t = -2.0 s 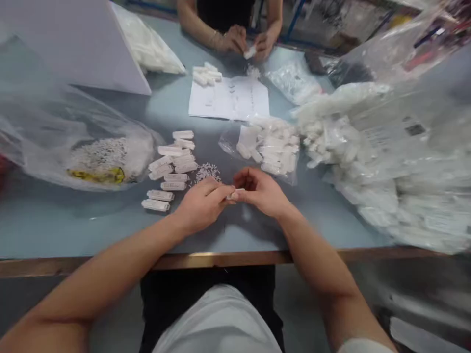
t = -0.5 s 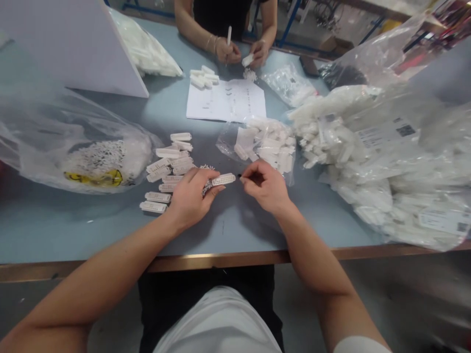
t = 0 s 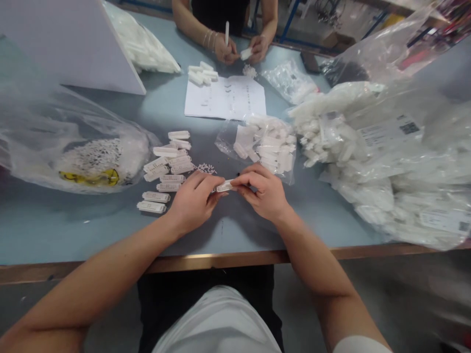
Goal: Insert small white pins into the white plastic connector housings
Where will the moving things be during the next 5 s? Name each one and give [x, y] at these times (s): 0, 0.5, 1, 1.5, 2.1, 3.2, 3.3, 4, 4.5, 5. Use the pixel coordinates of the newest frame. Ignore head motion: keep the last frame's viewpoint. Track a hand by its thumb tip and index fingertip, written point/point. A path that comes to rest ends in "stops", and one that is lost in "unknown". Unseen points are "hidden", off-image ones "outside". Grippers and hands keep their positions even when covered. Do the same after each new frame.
white plastic connector housing: [224, 186] [227, 193] [219, 177] [214, 172] [224, 183] [224, 183] [212, 172] [213, 172] [223, 182] [225, 186]
left hand: [223, 190]/[223, 184] [222, 193]/[229, 192] [218, 182]/[215, 174] [214, 175]/[208, 168] [222, 188]/[218, 178] [219, 186]/[219, 179] [212, 177]/[207, 169] [213, 176]/[208, 170] [220, 186]/[219, 180] [220, 189]/[223, 185]
right hand: [237, 183]/[230, 185] [231, 193]/[233, 189] [227, 183]/[233, 171] [215, 191]/[215, 191] [242, 173]/[240, 172] [230, 183]/[230, 174] [226, 180]/[228, 174] [230, 185]/[227, 185] [235, 179]/[231, 182] [235, 183]/[230, 185]

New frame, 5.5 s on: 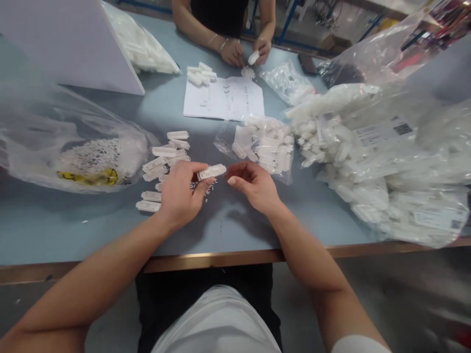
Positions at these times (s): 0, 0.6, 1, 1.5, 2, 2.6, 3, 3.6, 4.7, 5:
white plastic connector housing: [212, 172] [211, 171] [219, 178] [221, 181] [222, 184] [208, 169] [211, 171] [219, 180] [226, 190] [210, 171]
left hand: [211, 178]/[206, 169] [210, 174]/[204, 167] [218, 184]/[214, 176] [219, 187]/[218, 179] [219, 188]/[219, 181] [210, 175]/[203, 167] [211, 175]/[206, 168] [220, 185]/[214, 177] [225, 195]/[224, 188] [212, 176]/[204, 168]
right hand: [225, 179]/[227, 173] [220, 189]/[218, 190] [235, 176]/[232, 176] [235, 177]/[229, 179] [233, 179]/[230, 182] [222, 181]/[223, 176] [213, 187]/[215, 190] [240, 173]/[239, 171] [232, 192]/[234, 184] [221, 181]/[224, 175]

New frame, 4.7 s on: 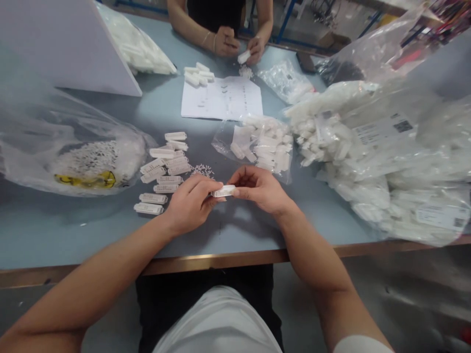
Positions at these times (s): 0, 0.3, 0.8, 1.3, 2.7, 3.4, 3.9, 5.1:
white plastic connector housing: [224, 191] [207, 172] [207, 171] [215, 178] [214, 178] [209, 173] [217, 180] [208, 173]
left hand: [223, 196]/[222, 189] [209, 177]/[202, 169] [208, 175]/[200, 168] [215, 183]/[209, 175] [211, 183]/[208, 176] [209, 177]/[203, 171] [217, 185]/[212, 177] [207, 177]/[202, 170]
right hand: [230, 193]/[232, 185] [219, 182]/[222, 176] [222, 181]/[219, 183] [237, 172]/[234, 171] [226, 179]/[227, 167] [227, 184]/[223, 184] [233, 176]/[232, 174] [220, 181]/[224, 169]

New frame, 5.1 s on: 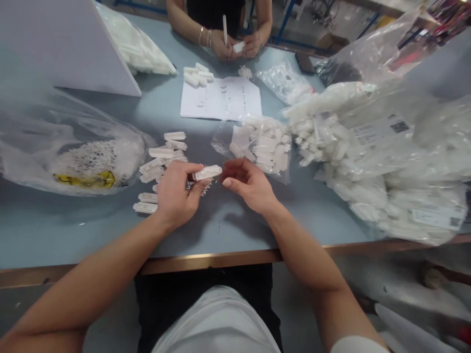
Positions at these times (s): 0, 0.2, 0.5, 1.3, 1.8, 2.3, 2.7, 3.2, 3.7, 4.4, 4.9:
white plastic connector housing: [208, 173] [200, 166] [204, 169] [217, 182] [216, 182] [218, 182] [219, 185] [225, 192] [222, 188] [202, 168] [208, 172]
left hand: [207, 177]/[201, 169] [201, 170]/[191, 161] [206, 173]/[198, 165] [217, 187]/[212, 180] [217, 186]/[212, 179] [217, 189]/[213, 180] [217, 190]/[216, 183] [216, 193]/[223, 193] [218, 191]/[218, 186] [202, 170]/[194, 163] [208, 175]/[201, 169]
right hand: [219, 181]/[223, 169] [210, 190]/[208, 190] [209, 186]/[210, 189] [233, 178]/[227, 183] [240, 170]/[237, 174] [229, 182]/[228, 184] [233, 182]/[225, 189] [226, 198]/[225, 182] [226, 199]/[228, 182] [223, 179]/[222, 179] [227, 173]/[224, 175]

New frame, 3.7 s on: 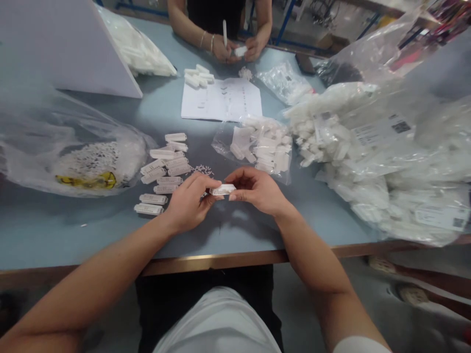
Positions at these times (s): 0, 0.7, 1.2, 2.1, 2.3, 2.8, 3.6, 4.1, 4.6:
white plastic connector housing: [223, 189] [203, 169] [209, 173] [217, 184] [217, 184] [217, 184] [224, 193] [220, 188] [203, 168]
left hand: [218, 192]/[219, 187] [203, 172]/[195, 165] [208, 177]/[202, 170] [216, 188]/[215, 181] [216, 188]/[215, 182] [217, 188]/[215, 182] [220, 196]/[222, 190] [219, 193]/[218, 185] [202, 172]/[194, 163]
right hand: [226, 200]/[228, 183] [224, 180]/[222, 180] [228, 174]/[225, 176] [230, 181]/[222, 188] [230, 182]/[220, 186] [230, 183]/[219, 187] [225, 197]/[222, 183] [224, 189]/[223, 178] [210, 188]/[212, 190]

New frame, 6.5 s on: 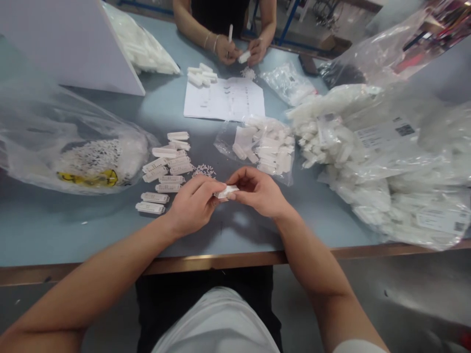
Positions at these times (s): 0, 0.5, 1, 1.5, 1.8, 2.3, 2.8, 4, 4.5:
white plastic connector housing: [227, 192] [203, 165] [208, 169] [217, 179] stops
left hand: [223, 195]/[226, 190] [203, 169]/[194, 160] [207, 172]/[200, 165] [217, 183]/[212, 175] [218, 184]/[211, 176] [220, 185]/[212, 177] [214, 183]/[208, 178] [216, 185]/[212, 182] [218, 184]/[211, 177]
right hand: [226, 197]/[231, 186] [212, 191]/[211, 192] [217, 187]/[215, 190] [241, 174]/[236, 174] [236, 177]/[231, 179] [235, 182]/[224, 180] [230, 173]/[229, 179] [228, 175]/[229, 174] [238, 168]/[225, 172]

